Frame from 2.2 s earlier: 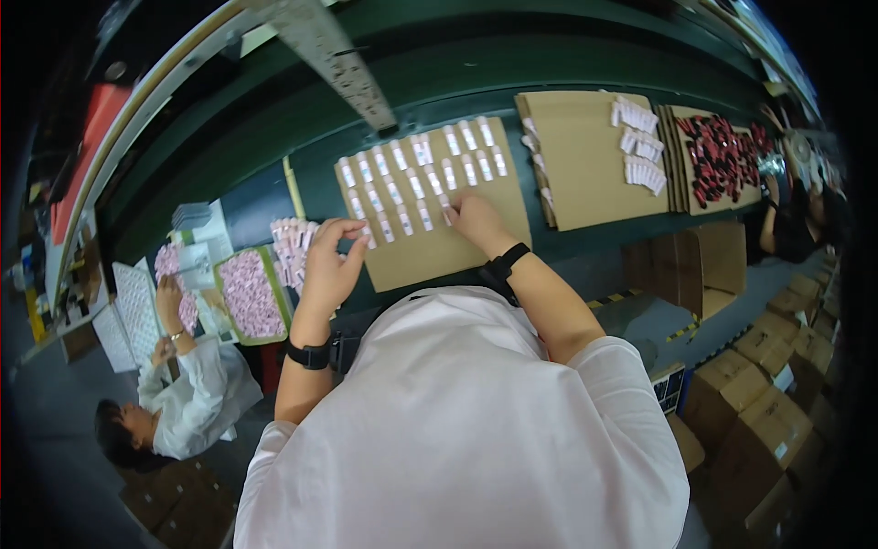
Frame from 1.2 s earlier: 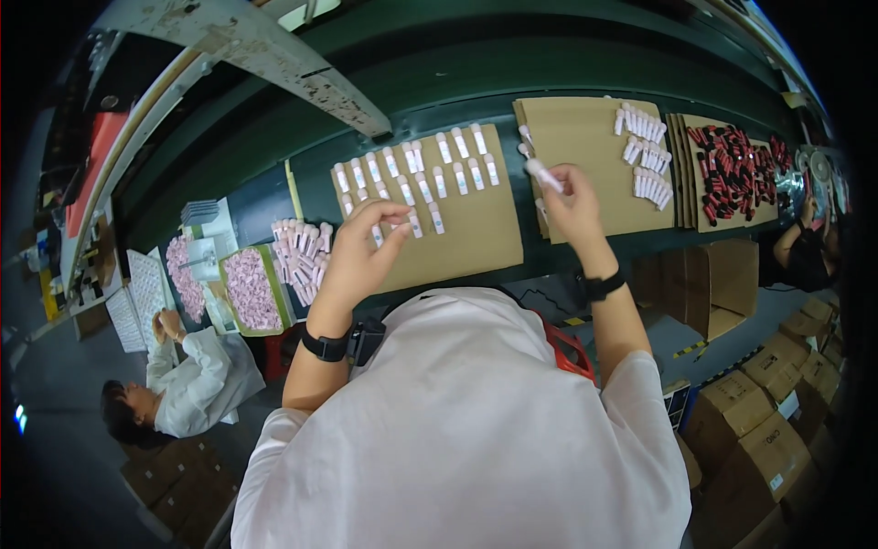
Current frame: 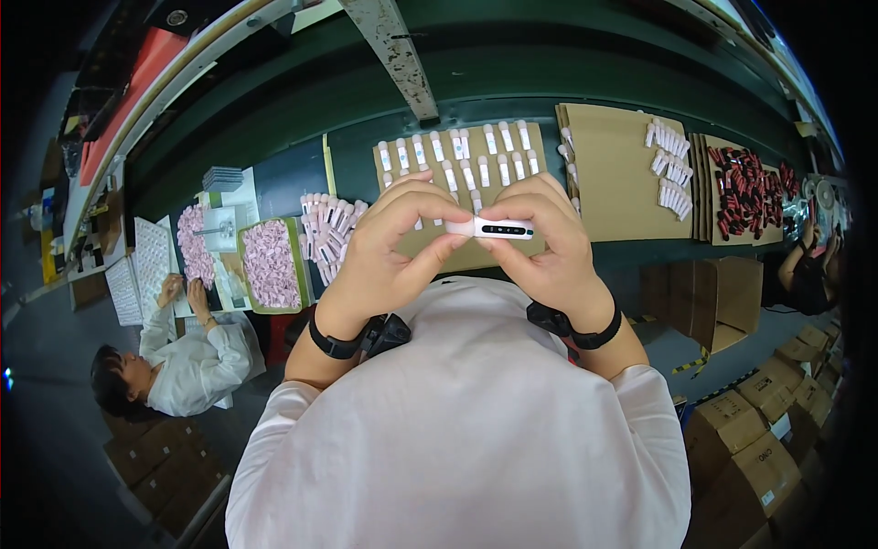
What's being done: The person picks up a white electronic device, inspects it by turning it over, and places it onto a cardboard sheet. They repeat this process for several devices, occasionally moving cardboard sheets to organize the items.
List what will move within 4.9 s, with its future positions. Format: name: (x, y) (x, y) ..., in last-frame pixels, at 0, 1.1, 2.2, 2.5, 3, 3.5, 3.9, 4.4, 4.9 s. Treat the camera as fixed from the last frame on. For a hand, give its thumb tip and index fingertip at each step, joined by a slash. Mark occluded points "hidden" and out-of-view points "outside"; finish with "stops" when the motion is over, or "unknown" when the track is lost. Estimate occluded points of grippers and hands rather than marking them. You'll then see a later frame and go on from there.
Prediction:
white handheld device with pink tip: (491, 229) (497, 199) stops
white handheld device with pink tip: hidden hidden (643, 173) (557, 189) (505, 230) (485, 237) (482, 233) (503, 194) (516, 196)
left hand: (458, 237)/(462, 219) (410, 216)/(410, 206) (451, 198)/(451, 188) (487, 211)/(488, 192) (463, 234)/(466, 214) (453, 238)/(457, 219) (453, 239)/(458, 218) (441, 212)/(444, 188) (419, 213)/(419, 197)
right hand: (487, 239)/(489, 211) (492, 207)/(503, 205) (634, 185)/(640, 185) (545, 207)/(549, 191) (485, 238)/(490, 210) (477, 243)/(481, 214) (485, 239)/(488, 207) (505, 207)/(509, 199) (509, 203)/(518, 204)

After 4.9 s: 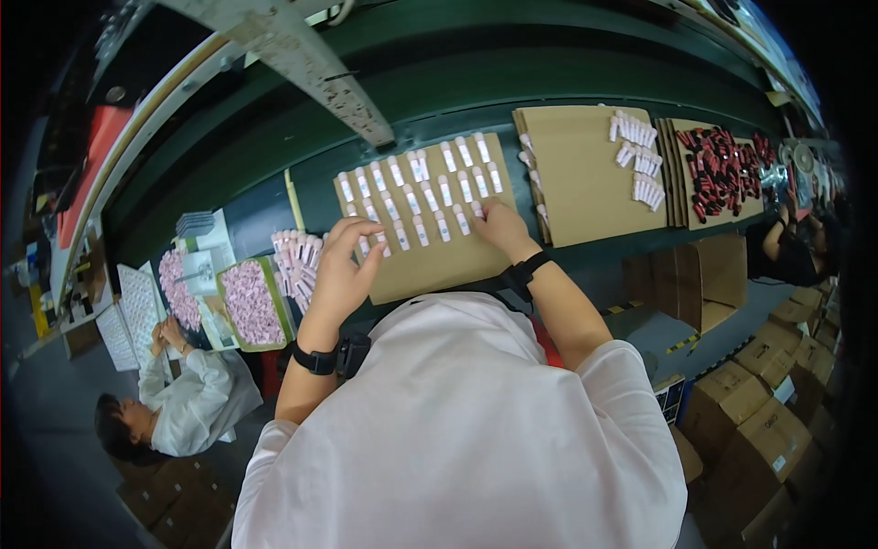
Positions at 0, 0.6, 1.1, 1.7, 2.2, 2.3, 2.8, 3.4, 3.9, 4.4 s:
white handheld device with pink tip: (613, 128) (613, 131) (497, 196) (433, 308) (417, 303) (429, 286) (437, 240) (494, 209) stops
left hand: (380, 247)/(378, 231) (389, 244)/(388, 230) (433, 230)/(433, 210) (415, 284)/(413, 266) (416, 283)/(411, 259) (423, 270)/(417, 248) (411, 253)/(413, 231) (385, 240)/(385, 227) (386, 234)/(383, 224) (395, 239)/(392, 228)
right hand: (476, 216)/(486, 215) (609, 139)/(619, 138) (513, 203)/(510, 187) (443, 283)/(440, 258) (445, 281)/(437, 256) (454, 268)/(446, 243) (457, 245)/(455, 224) (494, 215)/(502, 215) (566, 159)/(568, 158) (620, 137)/(626, 136)

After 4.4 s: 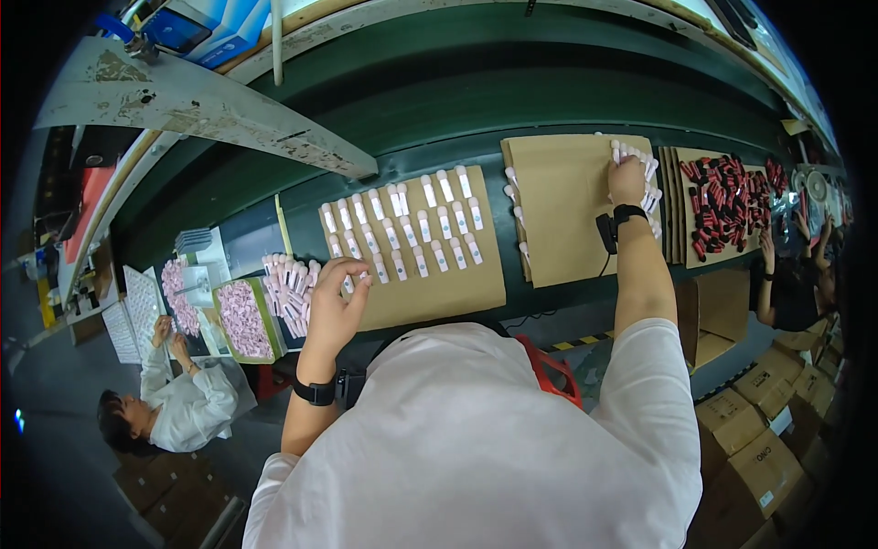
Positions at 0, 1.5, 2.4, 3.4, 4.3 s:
white handheld device with pink tip: (616, 152) (268, 446) (487, 246) stops
white handheld device with pink tip: hidden hidden (620, 153) (619, 153) (545, 305)
left hand: (366, 280)/(363, 270) (361, 330)/(359, 317) (350, 288)/(350, 273) unknown
right hand: (615, 160)/(622, 158) (386, 332)/(380, 315) (491, 245)/(500, 242) (619, 162)/(626, 157) (535, 300)/(550, 286)

